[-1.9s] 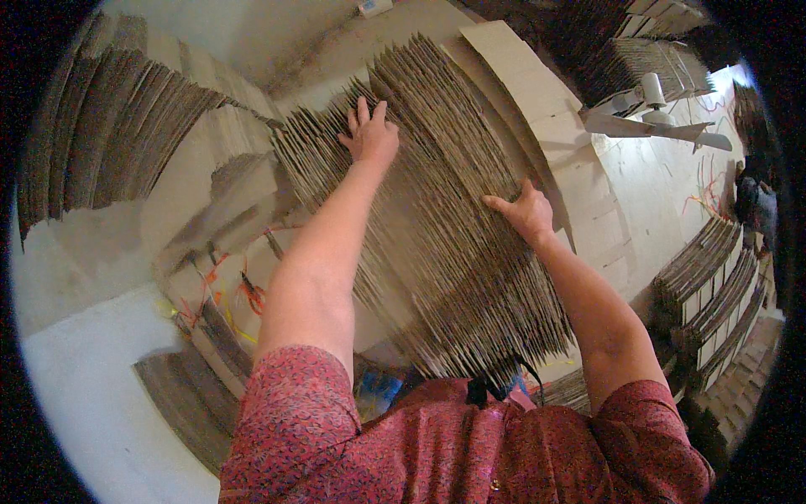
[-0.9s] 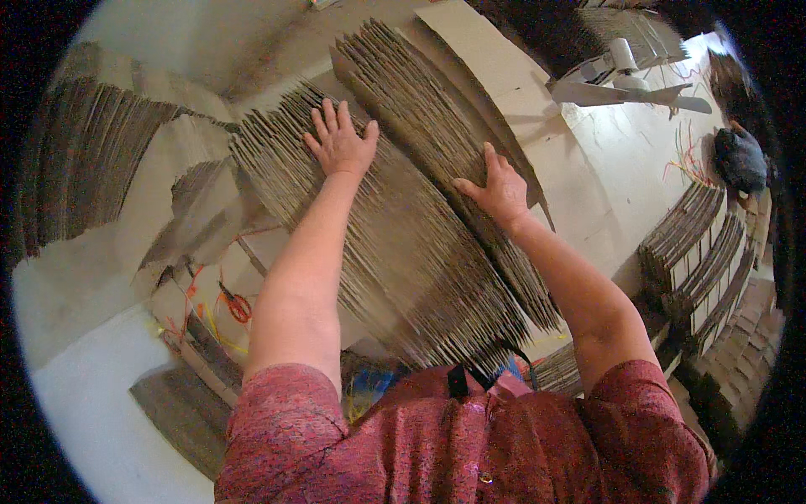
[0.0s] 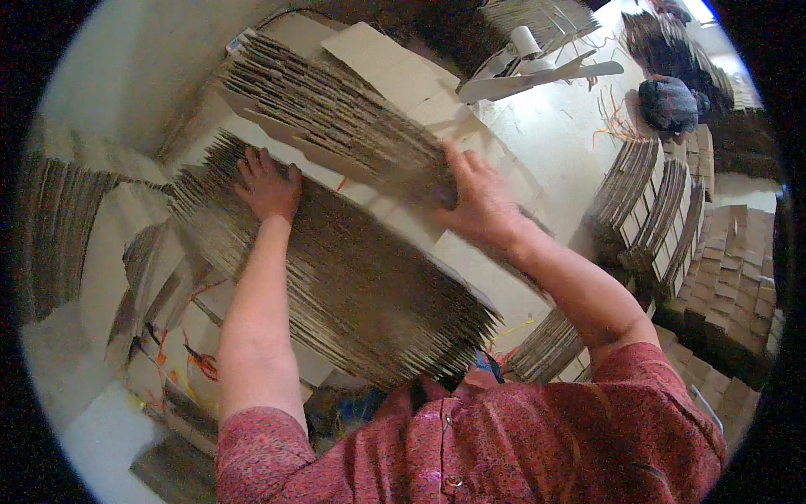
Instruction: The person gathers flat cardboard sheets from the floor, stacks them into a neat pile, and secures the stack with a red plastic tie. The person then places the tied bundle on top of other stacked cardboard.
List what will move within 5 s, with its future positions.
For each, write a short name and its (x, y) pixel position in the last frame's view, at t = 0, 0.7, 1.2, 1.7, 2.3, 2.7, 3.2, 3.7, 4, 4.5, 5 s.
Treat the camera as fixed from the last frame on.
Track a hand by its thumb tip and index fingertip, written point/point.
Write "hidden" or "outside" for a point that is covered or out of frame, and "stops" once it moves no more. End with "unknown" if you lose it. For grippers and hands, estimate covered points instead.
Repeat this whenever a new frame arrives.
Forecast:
large stack of flat cardboard sheets: (334, 267) (339, 271) (341, 269) (340, 268) (336, 267) (340, 263) (325, 256) (329, 245) (303, 224) (226, 169) (307, 176)
small stack of slotted cardboard sheets: (390, 145) (457, 135) (451, 126) (437, 114) (440, 123) (440, 116) (436, 132) stops
left hand: (288, 167)/(261, 151) (285, 168)/(257, 150) (284, 169)/(257, 151) (285, 169)/(259, 154) (287, 174)/(261, 155) (291, 171)/(264, 155) (274, 200)/(237, 184) (306, 281)/(299, 276) (296, 308)/(272, 286) (244, 372)/(249, 330) (293, 345)/(290, 321)
right hand: (445, 210)/(451, 140) (513, 175)/(513, 142) (503, 170)/(503, 132) (471, 156)/(469, 130) (448, 157)/(447, 126) (450, 162)/(447, 124) (350, 238)/(358, 205) (367, 218)/(370, 213) (402, 213)/(383, 198) (470, 222)/(428, 182) (437, 248)/(431, 203)

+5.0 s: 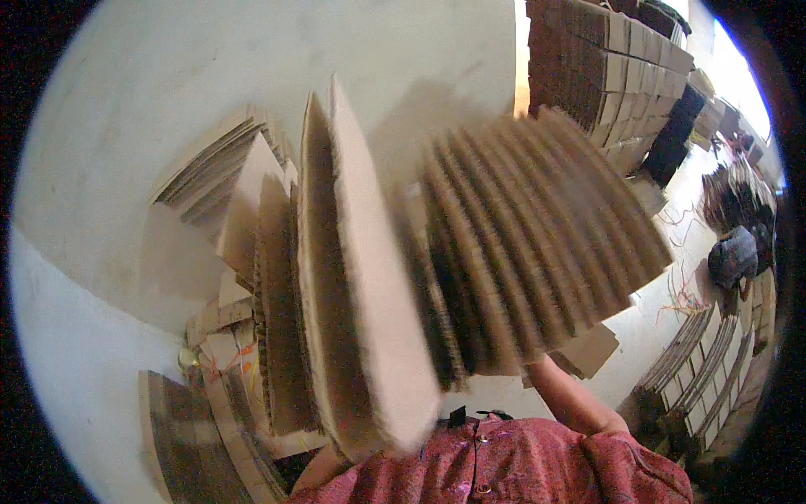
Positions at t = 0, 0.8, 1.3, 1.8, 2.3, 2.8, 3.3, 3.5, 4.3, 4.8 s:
large stack of flat cardboard sheets: (441, 277) (470, 282) (431, 343) (432, 336) (429, 334) (428, 338) stops
left hand: (386, 363)/(388, 357) (401, 321)/(442, 314) (399, 350)/(414, 356) (409, 343)/(388, 337) (427, 342)/(416, 322) (408, 348)/(409, 341) (430, 330)/(408, 325) (423, 333)/(402, 324) (443, 344)/(425, 341) (440, 351)/(429, 340)
right hand: (492, 336)/(495, 311) (528, 276)/(516, 277) (452, 329)/(478, 319) (453, 339)/(484, 308) (439, 347)/(466, 311) stops

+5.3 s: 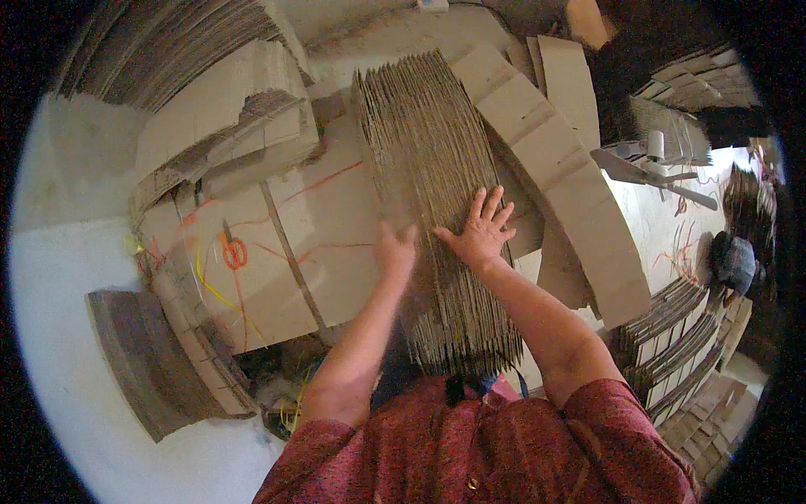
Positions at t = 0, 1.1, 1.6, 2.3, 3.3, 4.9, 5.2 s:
large stack of flat cardboard sheets: (438, 217) (439, 217) (435, 220) (430, 220) (428, 234) (418, 244) (414, 214)
left hand: (414, 227)/(381, 220) (387, 226)/(373, 216) (391, 232)/(382, 229) (404, 247)/(378, 225) (376, 196)/(351, 194) (401, 386)/(401, 343) (402, 383)/(409, 348)

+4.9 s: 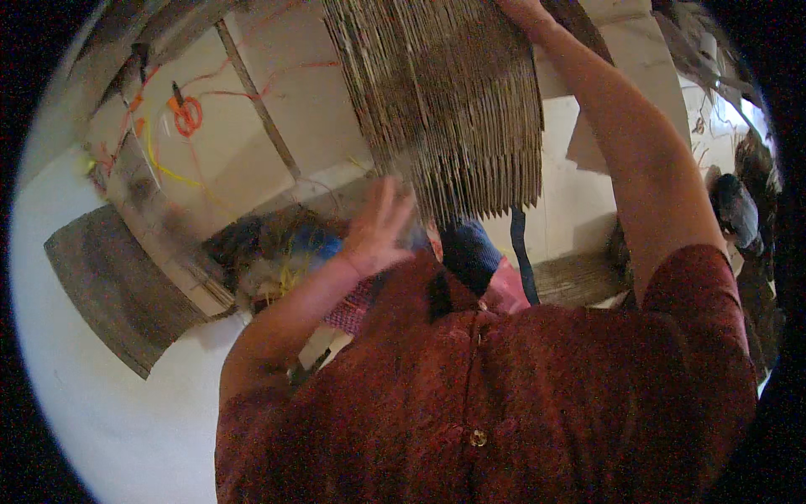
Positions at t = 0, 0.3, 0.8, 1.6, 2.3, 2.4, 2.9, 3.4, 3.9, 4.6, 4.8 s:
large stack of flat cardboard sheets: (435, 57) (428, 23) (421, 18) (420, 20) (438, 13) (436, 13) (432, 15) (438, 11) (428, 13) (443, 15) (446, 17)
left hand: (410, 253)/(409, 193) (409, 249)/(420, 200) (418, 253)/(427, 204) (378, 181)/(356, 145) outside/(335, 1) outside (310, 21)/(306, 19) (343, 17)/(332, 25) (320, 17)/(309, 22) outside outside
right hand: outside outside outside outside (496, 7)/(500, 6) stops

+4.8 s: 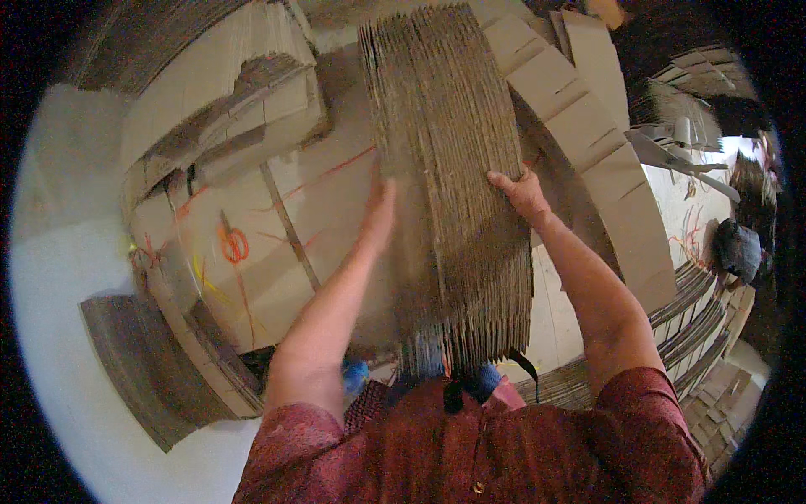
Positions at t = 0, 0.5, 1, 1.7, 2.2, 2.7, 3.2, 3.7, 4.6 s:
large stack of flat cardboard sheets: (456, 189) (450, 202) (449, 200) (431, 205) (426, 200) (435, 197) (443, 196) (424, 201) (422, 191)
red plastic tie: (334, 169) (334, 169) (334, 169) (334, 169) (334, 169) (525, 179) (502, 145) (502, 119) (400, 201)
left hand: (392, 179)/(386, 162) (399, 196)/(379, 182) (395, 189)/(378, 178) (374, 214)/(347, 195) (441, 205)/(442, 173) (494, 179)/(489, 173) (487, 180)/(501, 145) (495, 182)/(501, 156) (379, 232)/(373, 218)
right hand: (493, 177)/(500, 167) (481, 188)/(487, 173) (476, 184)/(482, 171) (477, 200)/(486, 189) (458, 204)/(478, 186) (517, 190)/(516, 196) (506, 124)/(497, 130) (501, 139)/(496, 148) (381, 244)/(372, 238)

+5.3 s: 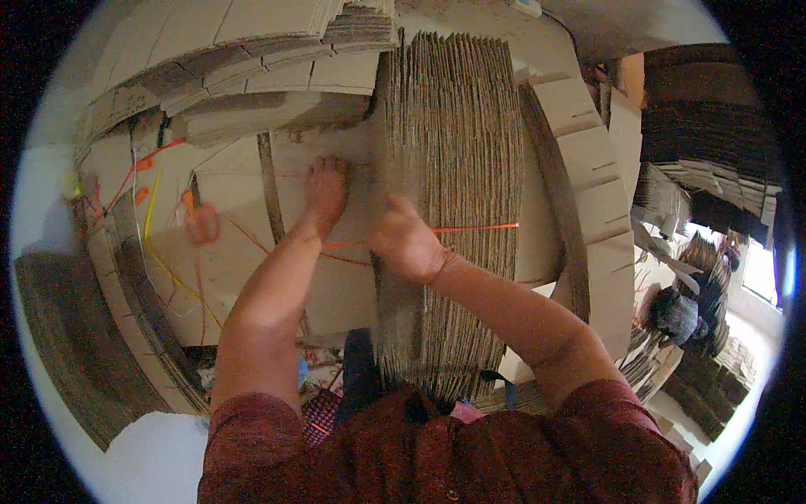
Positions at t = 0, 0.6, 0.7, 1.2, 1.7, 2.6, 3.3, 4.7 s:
red plastic tie: (441, 231) (449, 226) (453, 219) (445, 214) (454, 217) (455, 210) (478, 218) (470, 212)
left hand: (338, 182)/(341, 168) (378, 229)/(379, 224) (385, 228)/(386, 223) (364, 221)/(366, 227) (358, 201)/(372, 193) (364, 199)/(360, 202) (363, 178)/(367, 190) (374, 182)/(377, 183)
right hand: (384, 250)/(376, 244) (391, 230)/(376, 223) (389, 225)/(375, 218) (383, 217)/(371, 207) (377, 223)/(375, 218) (389, 209)/(390, 201) (435, 176)/(434, 194) (422, 210)/(424, 211)

